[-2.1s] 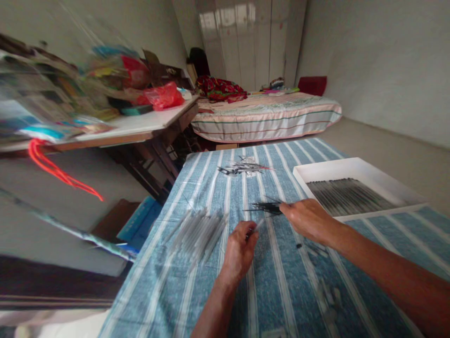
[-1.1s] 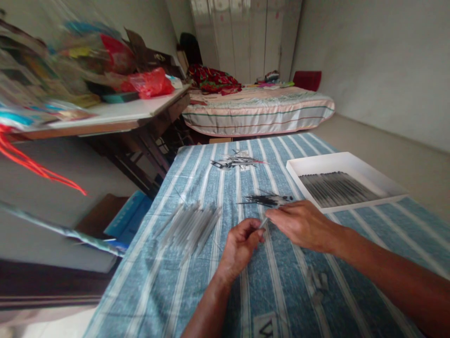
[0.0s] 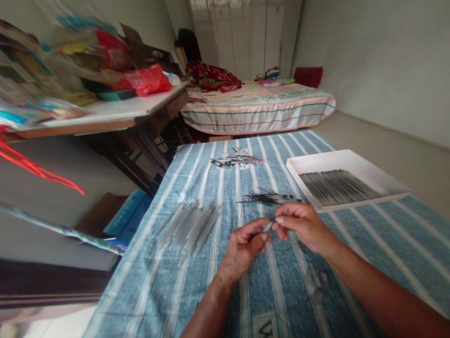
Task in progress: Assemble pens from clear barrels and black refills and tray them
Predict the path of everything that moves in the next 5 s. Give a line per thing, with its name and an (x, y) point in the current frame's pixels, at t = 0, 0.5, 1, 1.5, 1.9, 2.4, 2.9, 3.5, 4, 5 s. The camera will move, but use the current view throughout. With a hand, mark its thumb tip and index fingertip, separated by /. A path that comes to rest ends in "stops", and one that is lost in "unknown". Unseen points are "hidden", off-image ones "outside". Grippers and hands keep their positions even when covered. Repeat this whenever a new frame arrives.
clear pen barrel: (263, 232) (265, 234) (267, 235) (271, 238) (270, 238) (271, 239) (272, 240) (275, 238) (261, 228) (260, 231)
small black pen tip: (274, 221) (273, 223) (275, 228) (277, 232) (277, 232) (279, 234) (280, 234) (268, 219) (258, 206) (239, 211)
translucent pen cap: hidden hidden hidden hidden hidden hidden hidden hidden (307, 237) (283, 250)
left hand: (270, 237)/(272, 223) (271, 236)/(274, 226) (274, 240)/(280, 237) (275, 244)/(283, 241) (274, 244)/(281, 241) (274, 244)/(282, 243) (275, 246)/(283, 243) (275, 243)/(277, 248) (268, 229)/(263, 231) (262, 225)/(259, 226)
right hand: (276, 219)/(275, 218) (275, 223)/(273, 223) (278, 229)/(276, 233) (278, 229)/(285, 240) (275, 232)/(282, 240) (275, 229)/(285, 242) (276, 229)/(286, 243) (280, 221)/(295, 235) (308, 241)/(310, 244) (285, 254)/(287, 261)

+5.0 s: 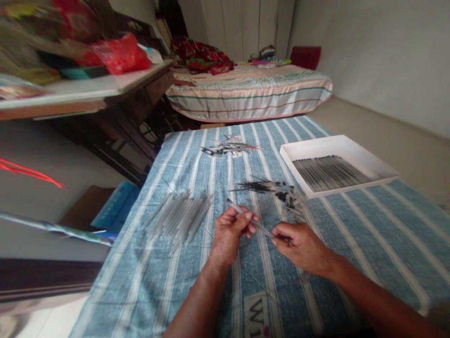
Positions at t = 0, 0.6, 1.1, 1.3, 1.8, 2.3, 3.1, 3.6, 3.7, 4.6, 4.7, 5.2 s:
clear pen barrel: (250, 219) (245, 216) (244, 213) (247, 212) (323, 162) (322, 164) (324, 165) hidden hidden hidden hidden hidden
translucent pen cap: (273, 237) (266, 231) (257, 223) (257, 219) hidden hidden hidden hidden hidden hidden hidden hidden
left hand: (252, 214)/(249, 214) (251, 211)/(247, 214) (253, 211)/(250, 214) (255, 210)/(253, 212) (232, 202)/(228, 202) (230, 203)/(228, 203) (229, 203)/(227, 202) (210, 201)/(207, 201) unknown
right hand: (275, 241)/(277, 246) (268, 233)/(268, 242) (261, 227)/(262, 236) (263, 222)/(262, 229) (329, 169)/(329, 172) (326, 170)/(327, 176) (327, 171)/(331, 177) (311, 196)/(314, 206) (304, 209)/(305, 216) (297, 224)/(301, 228) (297, 224)/(301, 228) (288, 207)/(289, 212)

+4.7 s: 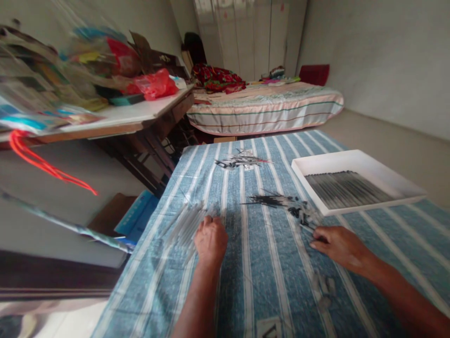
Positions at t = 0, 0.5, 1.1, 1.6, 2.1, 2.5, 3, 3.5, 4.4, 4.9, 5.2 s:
clear pen barrel: hidden (218, 214) (247, 230) (248, 231) (243, 227) (249, 232) (264, 240) (262, 234) (262, 234) (262, 239) (262, 239)
black ink refill: hidden hidden hidden (271, 205) (275, 216) (275, 223) hidden hidden hidden hidden hidden
small black pen tip: hidden hidden hidden hidden hidden hidden hidden (297, 217) (283, 218) (272, 230) (272, 231)
left hand: (219, 224)/(219, 227) (227, 224)/(230, 224) (252, 229)/(256, 226) (254, 230)/(259, 232) (249, 228)/(253, 221) (256, 234)/(262, 229) (272, 246)/(277, 244) (266, 236)/(270, 226) (268, 238)/(272, 230) (272, 240)/(274, 238) (272, 240)/(274, 239)
right hand: (314, 242)/(318, 247) (303, 223)/(304, 228) (292, 213)/(294, 216) (281, 210)/(283, 214) (297, 215)/(297, 221) (301, 217)/(298, 222) (290, 228)/(288, 232) (304, 223)/(304, 227) (283, 220)/(282, 222) (274, 231)/(272, 230) (273, 233)/(273, 233)

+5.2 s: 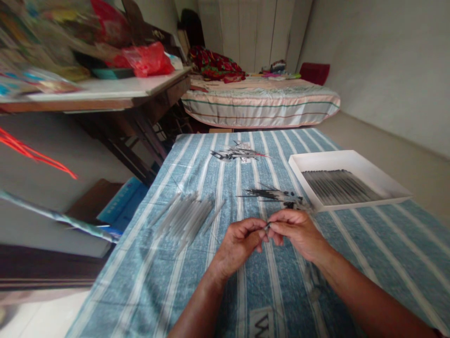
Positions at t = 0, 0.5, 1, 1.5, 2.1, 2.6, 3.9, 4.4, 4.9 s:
clear pen barrel: (259, 232) (262, 234) (265, 239) (266, 239) (262, 245) (262, 246) (269, 241) (257, 223) (252, 226)
small black pen tip: (269, 224) (271, 231) (274, 238) (272, 237) (272, 242) (270, 243) hidden (264, 209) (251, 201)
left hand: (269, 233)/(271, 232) (270, 238)/(273, 239) (272, 245)/(275, 251) (272, 247)/(276, 253) (270, 254)/(273, 252) (270, 253)/(273, 253) (267, 247)/(266, 253) (261, 227)/(256, 230) (259, 219)/(251, 219)
right hand: (271, 226)/(270, 226) (275, 234)/(273, 236) (279, 242)/(278, 247) (275, 240)/(284, 254) (272, 245)/(279, 256) (271, 243)/(280, 258) (274, 232)/(289, 246) (314, 214)/(317, 223) (307, 233)/(307, 237)

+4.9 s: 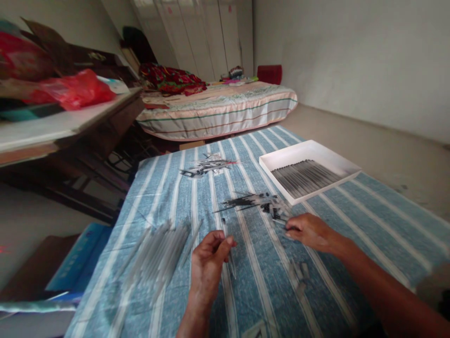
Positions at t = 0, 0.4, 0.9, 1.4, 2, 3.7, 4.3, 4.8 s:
small black pen tip: (224, 221) (213, 225) (205, 229) (203, 230) (203, 227) hidden hidden hidden
translucent pen cap: (287, 231) (282, 241) (258, 266) (251, 259) (244, 249) hidden hidden hidden
right hand: (288, 234)/(288, 237) (282, 241)/(284, 247) (259, 271)/(265, 279) (252, 262)/(258, 271) (245, 254)/(251, 264) (310, 179)/(313, 184) (297, 188)/(300, 195) (268, 215)/(270, 219)

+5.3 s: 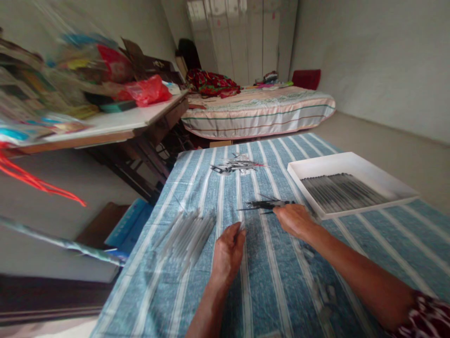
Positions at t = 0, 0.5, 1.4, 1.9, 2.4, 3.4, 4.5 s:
clear pen barrel: (239, 231) (242, 235) (254, 240) (248, 237) (257, 242) (263, 253) (265, 255)
black ink refill: (270, 213) (268, 222) hidden hidden hidden hidden hidden
small black pen tip: hidden hidden hidden (289, 220) (275, 238) (272, 248) (274, 249)
left hand: (243, 231)/(244, 224) (247, 234)/(250, 225) (262, 243)/(263, 251) (256, 236)/(259, 232) (264, 246)/(268, 247) (273, 256)/(274, 270) (273, 257)/(270, 271)
right hand: (281, 215)/(279, 217) (274, 223)/(275, 224) (272, 232)/(268, 234) (294, 223)/(295, 225) (279, 239)/(279, 245) (278, 247)/(274, 253) (274, 250)/(285, 258)

